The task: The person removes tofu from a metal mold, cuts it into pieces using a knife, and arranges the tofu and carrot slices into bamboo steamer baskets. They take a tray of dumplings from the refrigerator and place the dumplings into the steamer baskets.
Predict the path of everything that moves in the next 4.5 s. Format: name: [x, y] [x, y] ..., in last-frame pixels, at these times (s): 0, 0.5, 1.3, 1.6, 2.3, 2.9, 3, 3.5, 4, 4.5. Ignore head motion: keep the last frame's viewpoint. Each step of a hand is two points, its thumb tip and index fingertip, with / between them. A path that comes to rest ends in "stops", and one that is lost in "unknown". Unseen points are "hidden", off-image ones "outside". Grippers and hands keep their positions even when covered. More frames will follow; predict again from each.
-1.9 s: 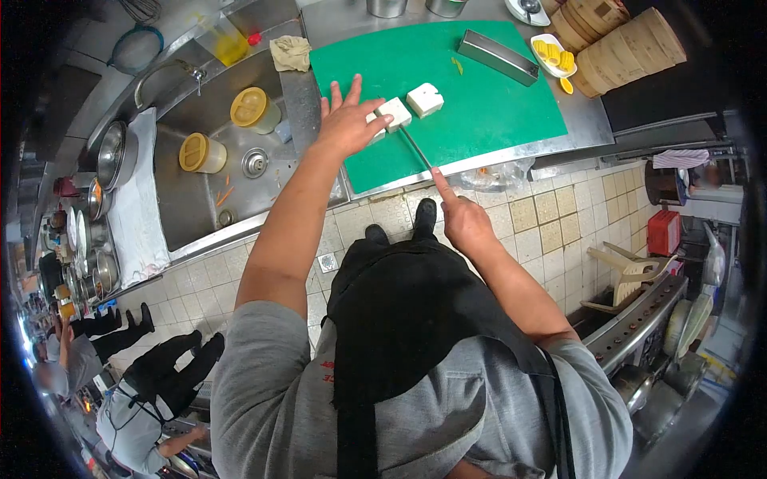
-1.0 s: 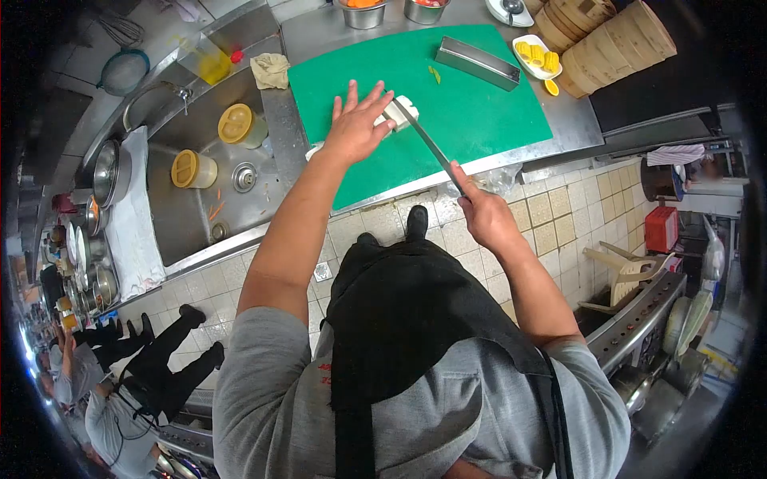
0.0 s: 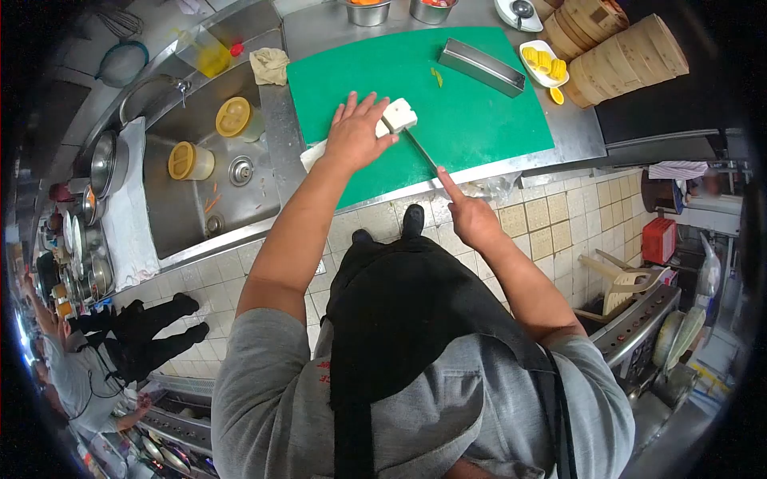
chef's knife with black handle: [425, 153] [458, 123] [378, 113] stops
cut tofu pieces: [394, 117] [388, 120] [371, 129] [385, 108] [215, 137] [155, 222] [154, 221] [146, 250] [132, 237] [135, 250]
steel plate of carrot strips: hidden hidden [92, 202] [92, 202] [92, 202] [92, 202] [92, 202] [86, 207] [118, 234] [115, 238]
left hand: [392, 138]/[386, 100] [368, 146]/[366, 105] [339, 344]/[321, 346] [407, 378]/[406, 383] [260, 351]/[259, 350] [104, 250]/[109, 243] [94, 235]/[100, 230] [90, 213]/[93, 211] [121, 249]/[127, 251] [98, 214]/[100, 221]
right hand: [453, 208]/[443, 170] [480, 179]/[477, 139] [372, 140]/[376, 105] [377, 100]/[388, 84] [225, 104]/[222, 109] [159, 204]/[165, 206] [160, 202]/[167, 202] [155, 237]/[166, 229] [139, 222]/[151, 216] [143, 237]/[154, 230]

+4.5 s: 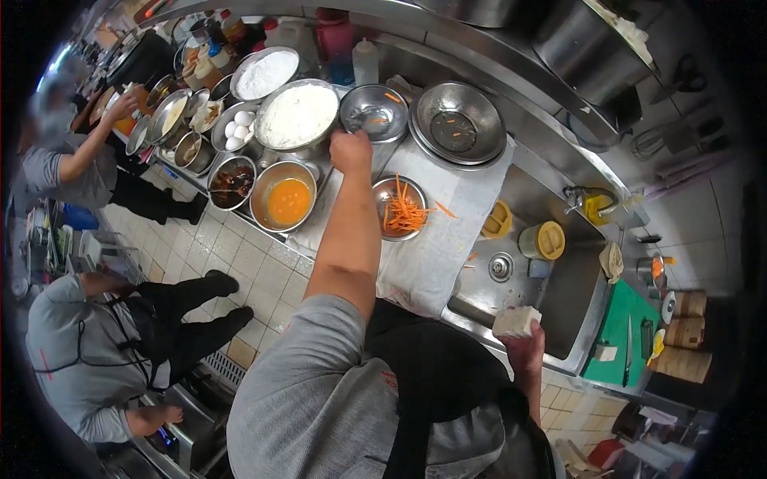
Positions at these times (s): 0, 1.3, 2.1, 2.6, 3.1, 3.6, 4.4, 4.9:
cut tofu pieces: [515, 322] [549, 312] [289, 437] outside outside outside hidden hidden
shallow steel plate: [373, 114] [479, 195] [291, 443] outside outside outside hidden hidden
left hand: [365, 133]/[344, 136] [460, 200]/[448, 214] [296, 452]/[301, 456] outside outside outside [399, 413]/[397, 407] [536, 395]/[540, 380]
right hand: [536, 322]/[520, 308] [565, 311]/[550, 292] [469, 336]/[462, 325] [469, 359]/[468, 353] [456, 361]/[455, 353] [458, 415]/[459, 413] [491, 473]/[494, 469] [511, 458]/[510, 456]

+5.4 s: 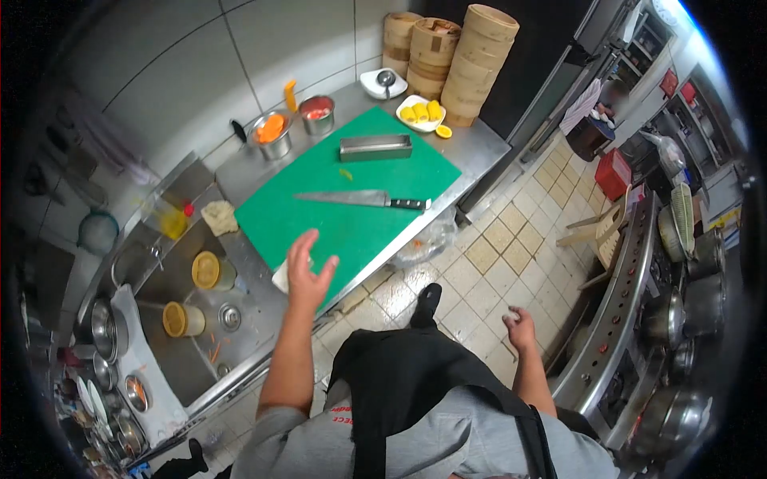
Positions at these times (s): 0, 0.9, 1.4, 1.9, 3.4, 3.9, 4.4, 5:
bamboo steamer basket: [493, 20] [422, 114] [344, 232] [340, 226] [338, 218] stops
bamboo steamer basket: hidden [500, 29] [493, 31] [487, 28] [426, 155] stops
left hand: [333, 259]/[315, 234] [407, 227]/[373, 204] [367, 262]/[358, 254] [361, 253]/[353, 245] [354, 392]/[350, 391] unknown
right hand: [505, 318]/[512, 307] [447, 145]/[451, 131] [485, 49]/[500, 31] [495, 49]/[497, 40] unknown

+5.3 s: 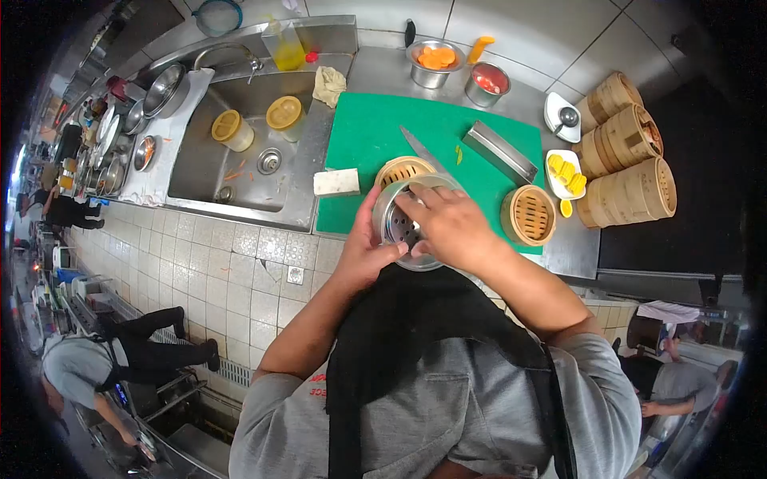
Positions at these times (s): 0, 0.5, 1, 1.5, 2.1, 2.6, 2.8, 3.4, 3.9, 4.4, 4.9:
clear plastic tub: [417, 222] [383, 226] [329, 233] [365, 206] [578, 21] hidden hidden hidden hidden hidden hidden
perforated metal disc: [403, 223] [381, 220] [404, 189] stops
perforated metal disc: hidden [402, 207] [441, 171] [529, 214] stops
clear plastic liner sheet: hidden hidden hidden hidden hidden hidden hidden hidden hidden [447, 157] [402, 185]
left hand: [405, 247]/[380, 186] [360, 249]/[339, 197] [312, 260]/[299, 226] [340, 232]/[333, 190] [324, 211]/[335, 149] [288, 234]/[277, 206] [285, 239]/[273, 215] [312, 222]/[304, 201] [317, 234]/[310, 212] [338, 223]/[333, 204] [348, 219]/[340, 199]
right hand: [419, 238]/[406, 200] [404, 210]/[410, 201] [445, 169]/[451, 164] [526, 212]/[545, 184] [649, 118]/[679, 118] unknown

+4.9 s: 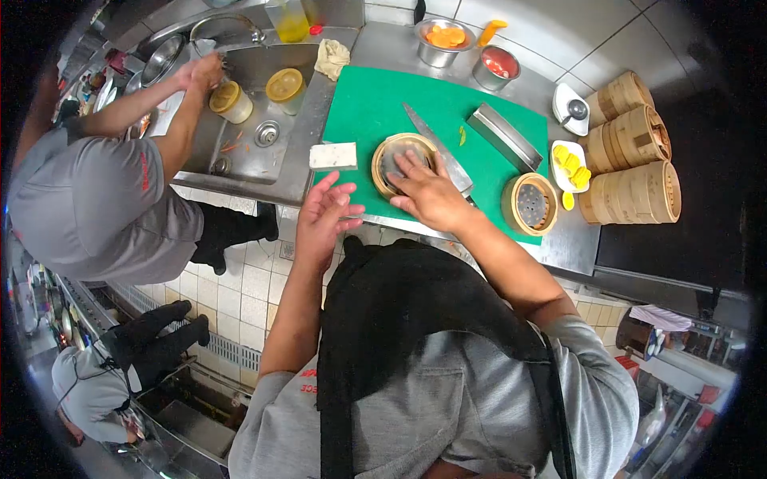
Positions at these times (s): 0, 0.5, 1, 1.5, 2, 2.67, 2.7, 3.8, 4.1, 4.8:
steel plate of carrot slices: [445, 36] [445, 36] [443, 34] [439, 44] [430, 110] stops
round carrot slice: hidden hidden hidden hidden [430, 122] [539, 194] [537, 200] stops
small carrot slice: hidden hidden hidden hidden hidden hidden hidden [520, 193] [537, 218] [538, 220]
round carrot slice: hidden hidden hidden hidden hidden hidden hidden [504, 190] [500, 190] [529, 197]
left hand: [345, 195]/[337, 174] [358, 201]/[348, 173] [288, 248]/[281, 236] [281, 245]/[276, 235] [282, 218]/[279, 207] [339, 195]/[335, 177] [352, 183]/[349, 164] [516, 189]/[512, 180] [512, 189]/[510, 180] [532, 196]/[521, 186]
right hand: [396, 204]/[392, 173] [401, 208]/[394, 179] [464, 59]/[466, 52] [457, 66]/[457, 59] [435, 127]/[438, 123] [543, 190]/[545, 183] [544, 197]/[546, 190] [522, 195]/[521, 188] [540, 218]/[537, 211] [539, 198]/[537, 192]

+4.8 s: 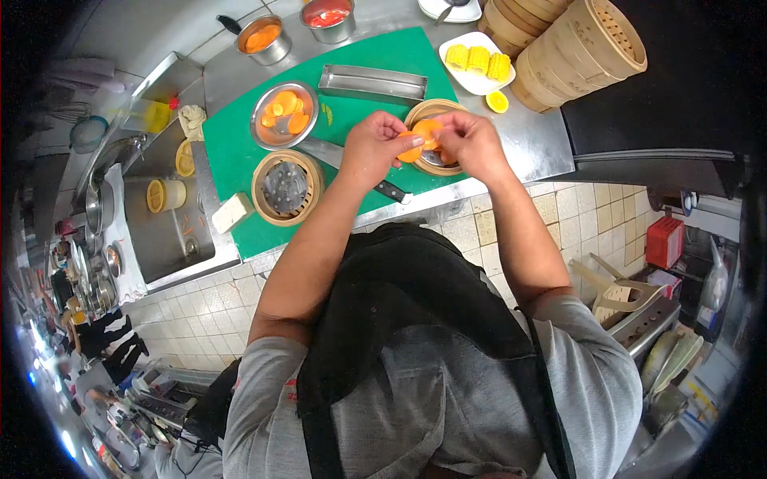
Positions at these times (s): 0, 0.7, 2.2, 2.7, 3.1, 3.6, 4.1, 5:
steel plate of carrot slices: [284, 115] [284, 115] [284, 115] [284, 115] [284, 115] [284, 115] [287, 112] [258, 29]
small carrot slice: [447, 157] [447, 157] [494, 161] [449, 142] [327, 118] hidden hidden hidden
round carrot slice: [428, 133] [459, 137] [454, 131] stops
round carrot slice: [409, 147] [311, 136] [448, 153] stops
left hand: [418, 138]/[402, 133] [304, 129]/[302, 123] [418, 140]/[427, 128] [357, 162]/[354, 148] [260, 246]/[254, 236] [253, 263]/[246, 249] [242, 275]/[238, 266] [299, 321]/[299, 319]
right hand: [432, 132]/[430, 125] [459, 127]/[454, 121] [499, 162]/[506, 160] [456, 143]/[463, 139] [346, 115]/[345, 106] [312, 221]/[303, 202] [316, 127]/[308, 113] [341, 80]/[348, 83]

